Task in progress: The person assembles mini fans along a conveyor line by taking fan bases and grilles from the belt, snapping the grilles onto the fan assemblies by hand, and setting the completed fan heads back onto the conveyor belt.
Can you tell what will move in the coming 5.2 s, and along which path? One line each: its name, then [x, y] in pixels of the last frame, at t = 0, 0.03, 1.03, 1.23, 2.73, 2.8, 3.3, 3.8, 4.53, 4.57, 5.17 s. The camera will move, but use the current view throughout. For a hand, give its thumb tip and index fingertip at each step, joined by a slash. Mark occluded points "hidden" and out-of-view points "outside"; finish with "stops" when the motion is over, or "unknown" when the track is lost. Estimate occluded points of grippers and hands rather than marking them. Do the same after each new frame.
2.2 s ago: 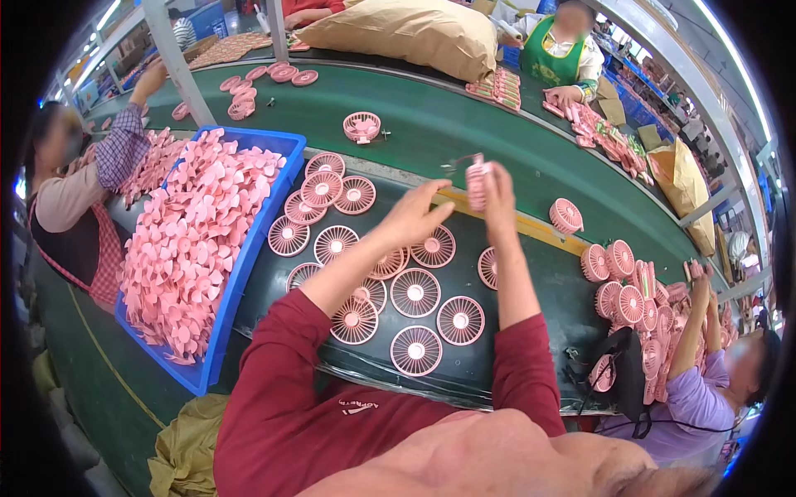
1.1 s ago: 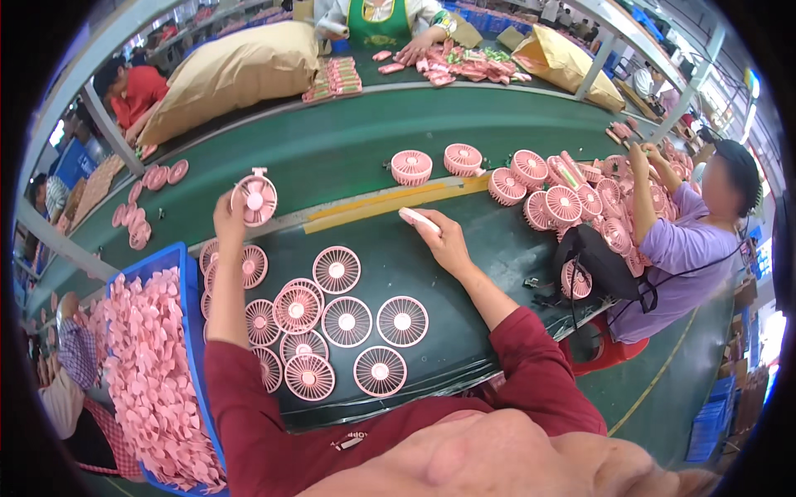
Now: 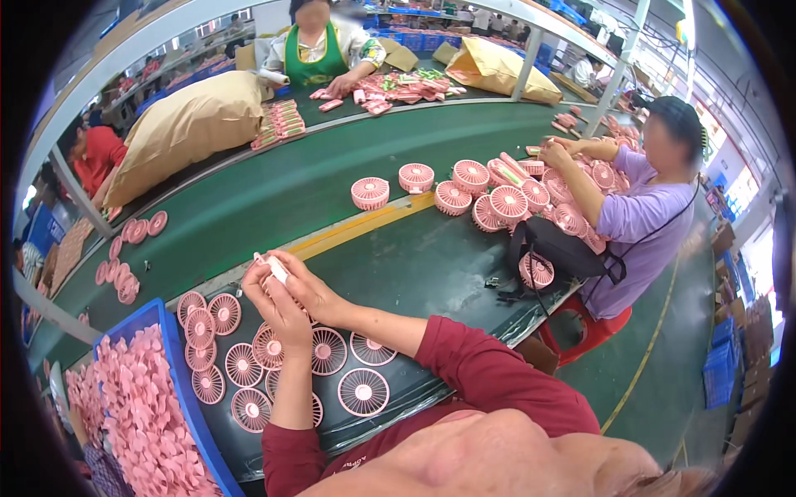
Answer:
pink fan base with blades: [269, 276] [268, 274] [288, 241] stops
round pink fan grille: [279, 270] [278, 268] [289, 237] stops
left hand: [266, 280]/[266, 264] [266, 280]/[266, 264] [288, 265]/[273, 247] [251, 265]/[242, 249] [196, 408]/[205, 371] [191, 404]/[197, 368] [189, 423]/[187, 395] [186, 430]/[179, 402] [215, 393]/[205, 368] [213, 389]/[203, 363] [200, 470]/[177, 468]
right hand: [286, 277]/[271, 250] [285, 277]/[270, 251] [315, 330]/[289, 302] [310, 318]/[287, 291] [314, 304]/[294, 282] [314, 305]/[295, 282] unknown

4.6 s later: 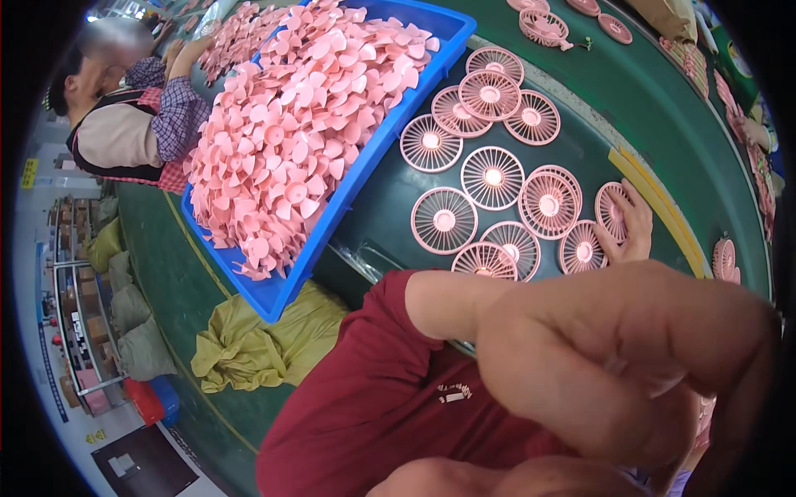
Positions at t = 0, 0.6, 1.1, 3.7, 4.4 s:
round pink fan grille: [613, 211] [609, 205] [599, 204] [603, 191] [608, 206]
right hand: [596, 227]/[611, 193] [587, 224]/[608, 190] [579, 221]/[600, 188] [583, 205]/[602, 175] [588, 214]/[605, 184]

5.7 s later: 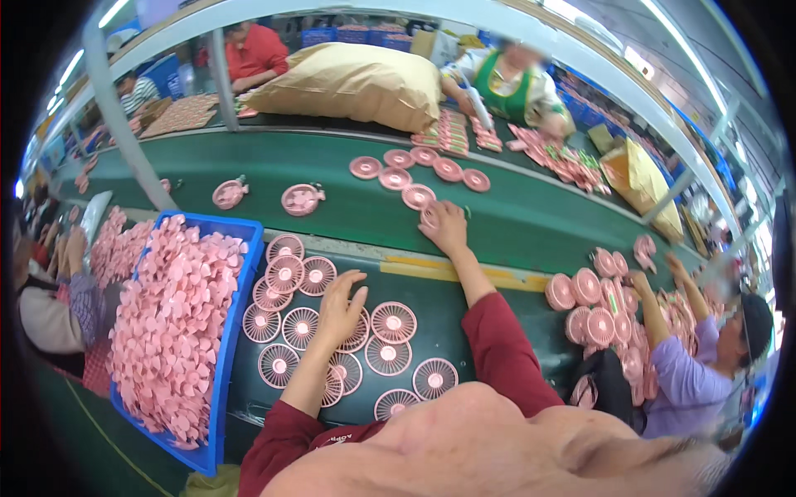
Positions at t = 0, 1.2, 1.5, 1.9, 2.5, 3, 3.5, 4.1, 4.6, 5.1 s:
pink fan base with blades: [430, 217] [353, 272] [355, 266] [352, 267] [349, 267] [343, 260] [356, 265] [363, 260] [353, 268] [343, 268]
round pink fan grille: [448, 169] [466, 177] [470, 180] [443, 197] [416, 229] stops
round pink fan grille: hidden hidden hidden hidden hidden [436, 237] [473, 299] stops
round pink fan grille: hidden hidden hidden hidden hidden hidden [482, 178] [473, 206] [505, 313] [505, 313]
round pink fan grille: [364, 166] [364, 166] [364, 166] [364, 166] [364, 166] [364, 166] [364, 166] [364, 166] [445, 179] [435, 203]
round pink fan grille: [394, 178] [394, 178] [394, 178] [394, 178] [394, 178] [394, 178] [394, 178] [394, 178] [394, 178] [430, 209]
left hand: [365, 290]/[362, 276] [348, 261]/[352, 255] [353, 261]/[352, 252] [351, 262]/[348, 252] [346, 253]/[357, 244] [333, 259]/[349, 251] [331, 266]/[343, 257] [332, 261]/[345, 254] [347, 262]/[353, 252] [348, 259]/[355, 250]
right hand: [422, 231]/[430, 203] [473, 182]/[481, 173] [472, 192]/[483, 178] [461, 213]/[461, 192] [455, 245]/[454, 224] [437, 243]/[436, 229] [462, 177]/[473, 164] [468, 216]/[464, 210] [449, 178]/[452, 167] [442, 215]/[438, 194]

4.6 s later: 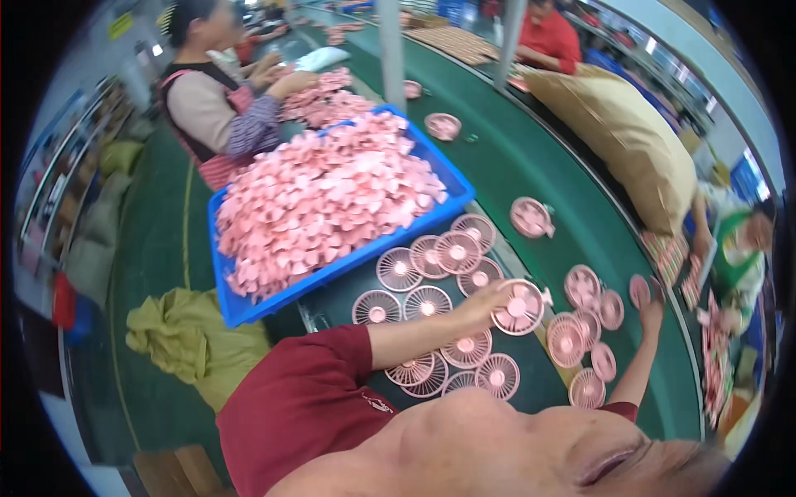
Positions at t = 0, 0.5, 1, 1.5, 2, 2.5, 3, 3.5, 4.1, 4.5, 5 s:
pink fan base with blades: [516, 307] [517, 304] [513, 301] [512, 308] [521, 360] [516, 356] [511, 352] stops
pink fan base with blades: [582, 286] [582, 286] [582, 286] [582, 286] [582, 286] [593, 331] [583, 320] [536, 354] [551, 371] [625, 403] [652, 467]
pink fan base with blades: [531, 217] [531, 217] [531, 217] [531, 217] [531, 217] [531, 217] [531, 217] [531, 217] [531, 217] [531, 217] [582, 310]
round pink fan grille: hidden hidden [635, 356] [614, 373] [588, 391] [583, 391] [590, 387] [532, 365] [558, 381] [628, 407] [656, 467]
round pink fan grille: [587, 390] [587, 390] [587, 390] [587, 390] [587, 390] [587, 390] [587, 390] [587, 390] [587, 390] [587, 390] [539, 379]
round pink fan grille: [639, 292] [614, 305] [567, 365] [470, 444] stops
round pink fan grille: [609, 309] [612, 311] [564, 369] [514, 420] stops
left hand: [509, 288]/[520, 283] [513, 288]/[525, 284] [505, 276]/[521, 279] [508, 283]/[519, 285] [540, 346]/[556, 330] [593, 339]/[603, 326] [584, 300]/[587, 303] [556, 319]/[566, 331] [551, 377]/[562, 340] [578, 319]/[589, 293] [586, 296]/[584, 288]
right hand: [637, 287]/[646, 279] [606, 314]/[618, 293] [565, 366]/[567, 342] [615, 355]/[630, 339] [574, 379]/[587, 366] [574, 379]/[586, 368] [590, 376]/[599, 364] [525, 360]/[562, 332] [567, 378]/[571, 335] [615, 393]/[642, 392] [527, 400]/[552, 379]

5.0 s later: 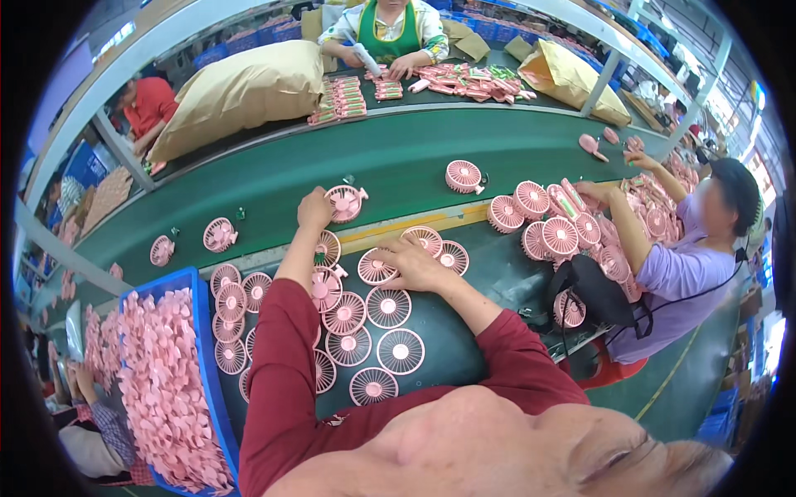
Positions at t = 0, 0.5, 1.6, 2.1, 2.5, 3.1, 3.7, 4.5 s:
pink fan base with blades: [343, 203] [327, 238] [329, 269] [459, 180] stops
pink fan base with blades: [220, 234] [220, 234] [220, 234] [220, 234] [263, 227] [302, 247] [304, 285] [297, 257]
round pink fan grille: [377, 266] [350, 224] [342, 266] [460, 176] stops
round pink fan grille: [422, 242] [422, 242] [422, 242] [422, 242] [406, 247] [340, 245] [309, 278] [304, 255]
left hand: [326, 197]/[320, 195] [314, 243]/[315, 226] [307, 267]/[296, 248] [269, 212]/[260, 198] [265, 206]/[262, 205] [297, 259]/[292, 235] [274, 267]/[300, 250] [304, 262]/[292, 246]
right hand: [383, 285]/[371, 256] [354, 239]/[351, 213] [326, 265]/[312, 245] [395, 242]/[406, 204] [399, 257]/[395, 236] [331, 246]/[329, 222] [308, 303]/[298, 254] [314, 257]/[306, 239]

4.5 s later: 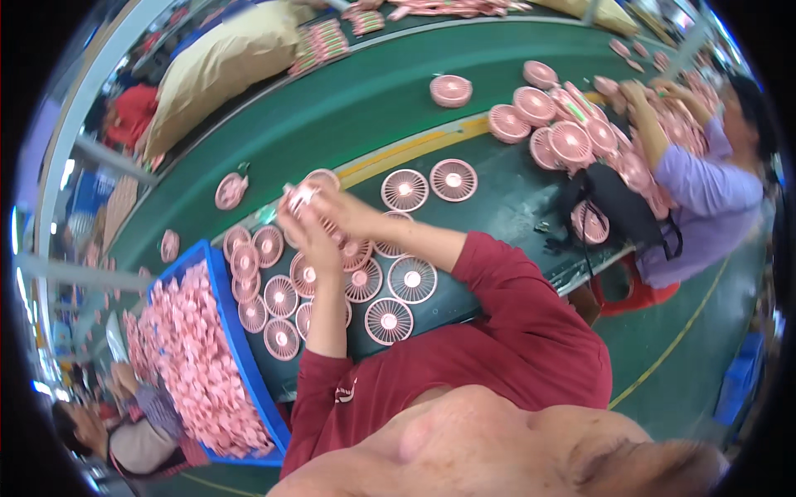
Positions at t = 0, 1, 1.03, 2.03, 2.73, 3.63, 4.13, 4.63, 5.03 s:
pink fan base with blades: [325, 229] [325, 229] [325, 229] hidden hidden [324, 223] [289, 212] [310, 223] [313, 221]
pink fan base with blades: [301, 203] [442, 101] stops
pink fan base with blades: [230, 190] [265, 188] [266, 186] [319, 227] [301, 242] [381, 122] stops
round pink fan grille: [322, 184] [322, 184] [322, 184] [322, 184] [322, 184] [322, 184] [330, 160] [313, 223] [316, 218]
round pink fan grille: [308, 199] [442, 97] stops
round pink fan grille: [404, 190] [402, 185] [404, 184] [328, 228] [310, 238] [381, 118] [376, 123] stops
left hand: [302, 205]/[290, 193] [256, 176]/[250, 172] [256, 178]/[250, 176] [303, 215]/[323, 202] [314, 242]/[298, 218] [307, 211]/[297, 203] [270, 219]/[276, 212] [277, 222]/[300, 202] [288, 224]/[296, 204]
right hand: [312, 198]/[304, 183] [404, 211]/[393, 174] [405, 211]/[396, 173] [332, 208]/[322, 190] [321, 222]/[304, 203] [362, 139]/[365, 115] [326, 165]/[332, 156] [311, 246]/[308, 224] [309, 226]/[299, 196]

